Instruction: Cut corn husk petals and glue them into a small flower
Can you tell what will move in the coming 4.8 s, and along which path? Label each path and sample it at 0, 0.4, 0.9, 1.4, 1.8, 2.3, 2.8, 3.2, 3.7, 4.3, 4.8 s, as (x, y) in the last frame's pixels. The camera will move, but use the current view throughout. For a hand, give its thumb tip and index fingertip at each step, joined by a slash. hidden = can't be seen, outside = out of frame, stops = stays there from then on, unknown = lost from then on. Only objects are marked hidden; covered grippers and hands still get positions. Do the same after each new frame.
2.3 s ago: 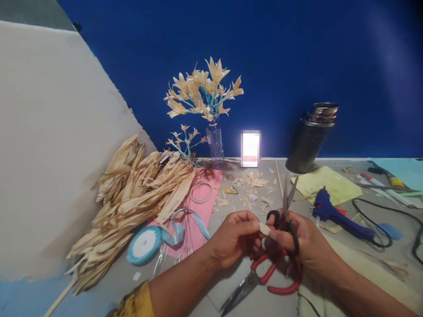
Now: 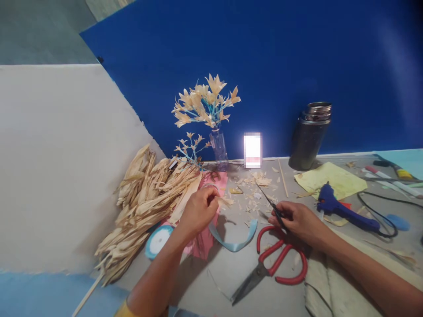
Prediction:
black-handled scissors: (274, 209) (284, 201) (277, 210) (277, 209) (288, 206) (282, 216) (281, 215) (270, 205) (259, 199) (269, 201) (270, 203)
wide corn husk piece: (224, 202) (269, 207) (263, 209) (265, 214) (271, 211) (266, 226) (268, 226) (263, 216) (257, 204) (263, 211) (258, 208)
left hand: (218, 201)/(220, 205) (261, 209)/(268, 211) (267, 216)/(265, 217) (272, 225)/(268, 223) (256, 213)/(256, 217) (272, 238)/(265, 236) (273, 236)/(268, 233) (259, 208)/(259, 218) (260, 206)/(252, 211) (263, 216)/(252, 219) (266, 215)/(256, 218)
right hand: (267, 220)/(280, 224) (272, 213)/(276, 217) (265, 226)/(271, 222) (270, 231)/(272, 223) (278, 225)/(280, 218) (272, 238)/(276, 229) (273, 238)/(277, 227) (266, 225)/(268, 214) (259, 216)/(257, 206) (261, 220)/(260, 210) (260, 218)/(264, 211)

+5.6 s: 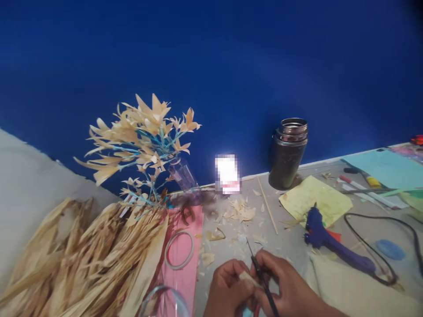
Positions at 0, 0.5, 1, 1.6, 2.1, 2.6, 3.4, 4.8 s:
black-handled scissors: (258, 269) (264, 262) (273, 262) (270, 263) (271, 260) (274, 254) (253, 287) (256, 299)
wide corn husk piece: (249, 279) (252, 272) (255, 276) (252, 277) (257, 284) (259, 277) (214, 256) (228, 267)
left hand: (252, 281)/(246, 280) (256, 282)/(249, 278) (261, 290)/(255, 285) (254, 291)/(252, 286) (252, 285)/(251, 285) (253, 294)/(252, 286) (217, 262)/(217, 262) (234, 274)/(228, 276)
right hand: (254, 292)/(260, 283) (261, 290)/(265, 282) (259, 288)/(261, 270) (261, 285)/(261, 275) (258, 289)/(262, 272) (260, 280)/(263, 263) outside/(266, 315) outside

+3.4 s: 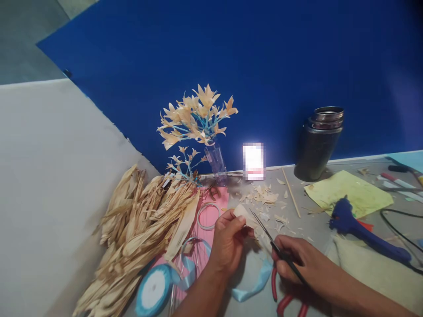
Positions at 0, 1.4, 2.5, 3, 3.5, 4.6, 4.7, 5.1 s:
black-handled scissors: (274, 246) (276, 253) (291, 233) (302, 225) (300, 226) (304, 227) (306, 223) (302, 228)
wide corn husk piece: (243, 214) (254, 223) (269, 231) (280, 239) (283, 250) (283, 250) (282, 247) (280, 244)
left hand: (246, 217)/(244, 220) (260, 227)/(253, 231) (278, 240)/(275, 243) (273, 244)/(280, 249) (276, 242)/(273, 244) (279, 245)/(274, 251) (272, 237)/(270, 246) (270, 234)/(267, 244)
right hand: (269, 268)/(285, 268) (267, 273)/(290, 276) (275, 251)/(279, 243) (283, 242)/(283, 228) (288, 249)/(285, 240) (291, 251)/(287, 241) (295, 245)/(288, 238) (288, 254)/(285, 242)

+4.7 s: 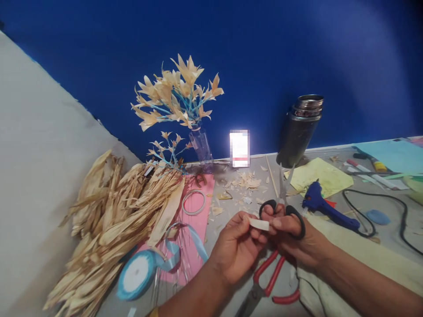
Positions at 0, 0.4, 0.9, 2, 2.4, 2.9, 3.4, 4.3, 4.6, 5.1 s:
black-handled scissors: (282, 203) (278, 207) (257, 230) (256, 231) (257, 223) (257, 220) (256, 225) stops
wide corn husk piece: (259, 225) (258, 222) (236, 210) (232, 208) (235, 203) (248, 211) (245, 212) stops
left hand: (251, 217)/(249, 225) (249, 214)/(247, 223) (231, 203)/(229, 207) (229, 203)/(226, 207) (231, 204)/(224, 204) (253, 217)/(245, 221) (252, 217)/(242, 223) (251, 218)/(242, 223) (252, 220)/(243, 225) (248, 219)/(239, 224)
right hand: (271, 222)/(266, 217) (264, 230)/(263, 220) (260, 247)/(263, 257) (250, 251)/(274, 260) (256, 236)/(265, 251) (260, 235)/(256, 245) (254, 239)/(259, 251) (254, 241)/(261, 251) (253, 241)/(261, 251) (255, 242)/(265, 251)

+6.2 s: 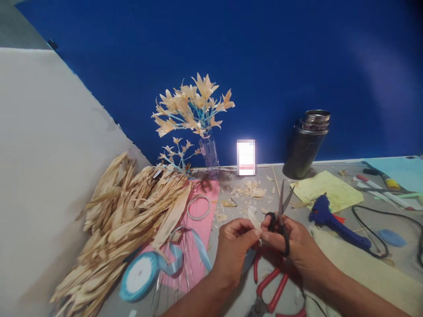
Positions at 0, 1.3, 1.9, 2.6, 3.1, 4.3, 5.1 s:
black-handled scissors: (280, 218) (261, 236) (260, 239) (286, 219) (260, 240) (285, 218) (259, 239)
wide corn husk piece: (254, 220) (245, 216) (245, 216) (261, 232) (240, 220) (263, 234) (246, 221)
left hand: (263, 231)/(257, 236) (225, 202)/(239, 215) (248, 217)/(245, 223) (262, 233)/(258, 233) (242, 219)/(241, 221) (265, 244)/(261, 242) (251, 225)/(245, 228)
right hand: (259, 236)/(264, 226) (250, 247)/(268, 264) (248, 253)/(270, 266) (263, 231)/(268, 228) (254, 253)/(264, 266) (263, 227)/(268, 226) (247, 252)/(266, 270)

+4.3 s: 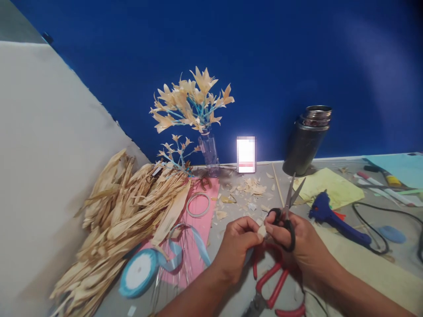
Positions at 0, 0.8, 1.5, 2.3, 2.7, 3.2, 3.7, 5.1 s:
black-handled scissors: (285, 215) (259, 235) (286, 208) (295, 199) (304, 191) (300, 192) (277, 214) (289, 204)
wide corn husk piece: (262, 231) (246, 217) hidden hidden hidden hidden hidden hidden
narrow corn husk strip: hidden hidden (262, 226) (262, 226) (262, 226) (263, 224) (266, 226) (262, 206)
left hand: (264, 240)/(260, 239) (251, 221)/(244, 225) (252, 216)/(254, 228) (249, 189)/(248, 193) (246, 197)/(246, 202) (251, 228)/(252, 231) (265, 232)/(263, 236) (268, 216)/(262, 220)
right hand: (263, 224)/(268, 223) (247, 249)/(265, 266) (267, 220)/(272, 218) (276, 204)/(280, 211) (284, 196)/(287, 201) (281, 198)/(286, 203) (268, 227)/(268, 223) (269, 214)/(273, 210)

